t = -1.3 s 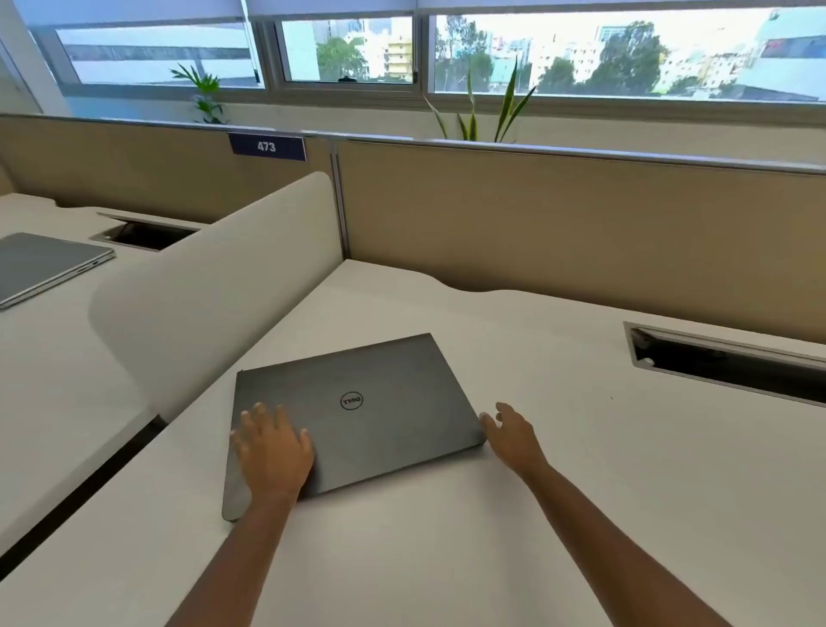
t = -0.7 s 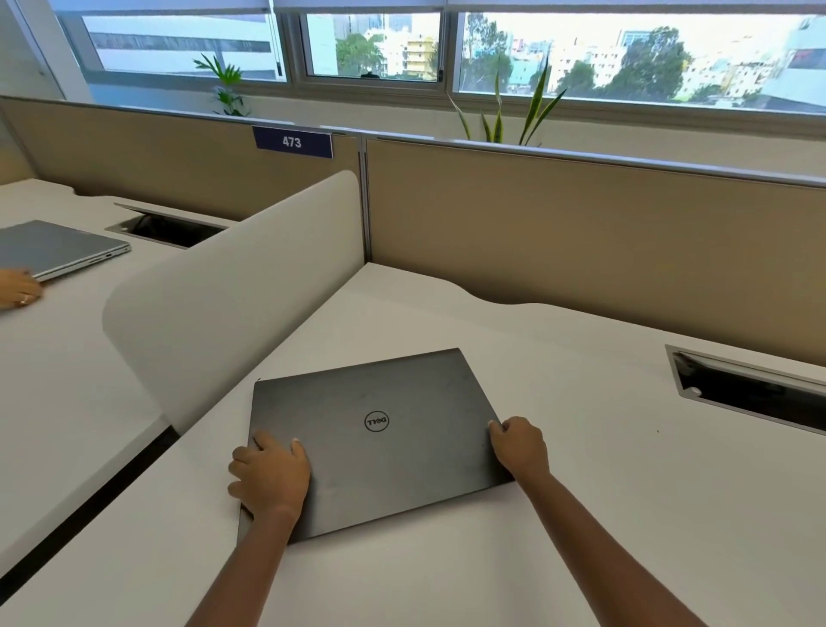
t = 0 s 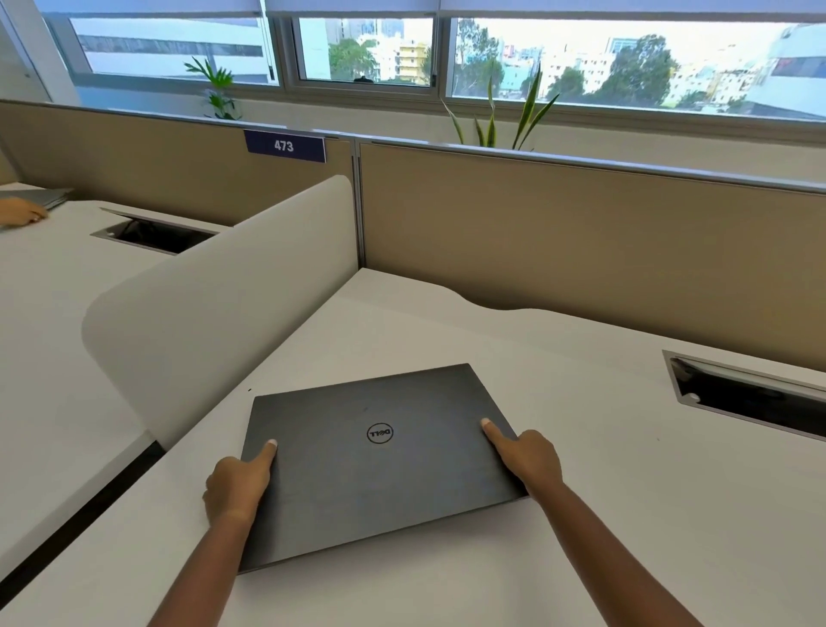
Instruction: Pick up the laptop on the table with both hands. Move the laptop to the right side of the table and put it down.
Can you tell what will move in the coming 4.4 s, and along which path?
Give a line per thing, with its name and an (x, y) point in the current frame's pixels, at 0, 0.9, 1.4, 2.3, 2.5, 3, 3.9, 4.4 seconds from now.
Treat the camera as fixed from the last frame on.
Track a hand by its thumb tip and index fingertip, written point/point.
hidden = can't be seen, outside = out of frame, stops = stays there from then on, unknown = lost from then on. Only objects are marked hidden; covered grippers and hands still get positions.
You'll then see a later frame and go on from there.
dark gray Dell laptop: (381, 452) (780, 537) outside outside outside outside outside outside
left hand: (272, 440)/(255, 481) (611, 467)/(602, 501) (700, 502)/(704, 545) (696, 510)/(698, 547) (696, 510)/(705, 553) (705, 527)/(658, 527) outside/(690, 532) outside/(696, 540)
right hand: (485, 418)/(509, 455) outside outside outside outside outside outside outside

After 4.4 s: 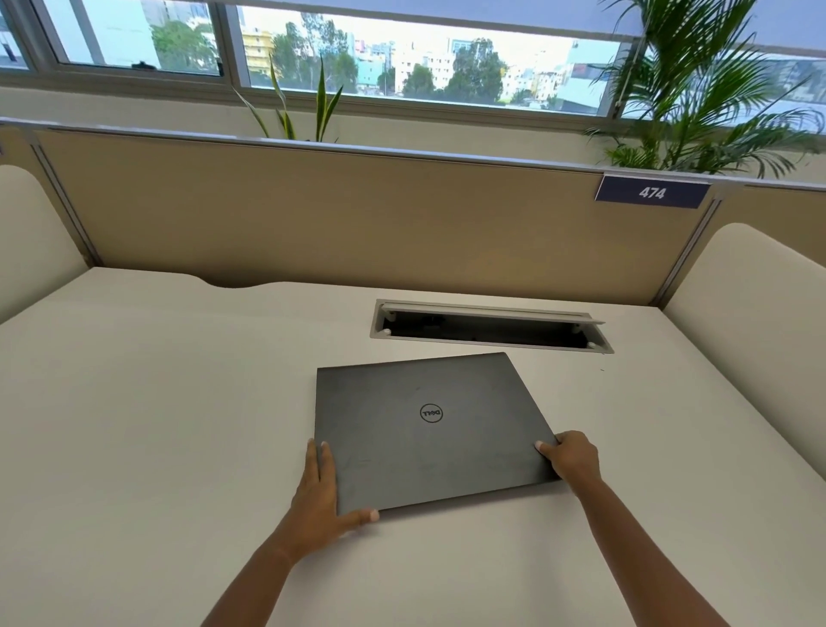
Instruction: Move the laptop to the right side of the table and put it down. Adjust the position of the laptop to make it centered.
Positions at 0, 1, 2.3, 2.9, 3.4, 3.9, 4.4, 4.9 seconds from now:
left hand: (379, 505)/(318, 436) (367, 501)/(322, 429) (357, 489)/(314, 420) (310, 458)/(304, 431) (303, 459)/(301, 431) (300, 453)/(300, 426) (255, 425)/(275, 417) (333, 444)/(317, 417)
right hand: (539, 446)/(555, 460) (553, 471)/(568, 482) (547, 478)/(550, 477) (562, 479)/(559, 463) (557, 472)/(556, 456) (557, 478)/(547, 457) (586, 463)/(576, 450) (532, 461)/(539, 449)

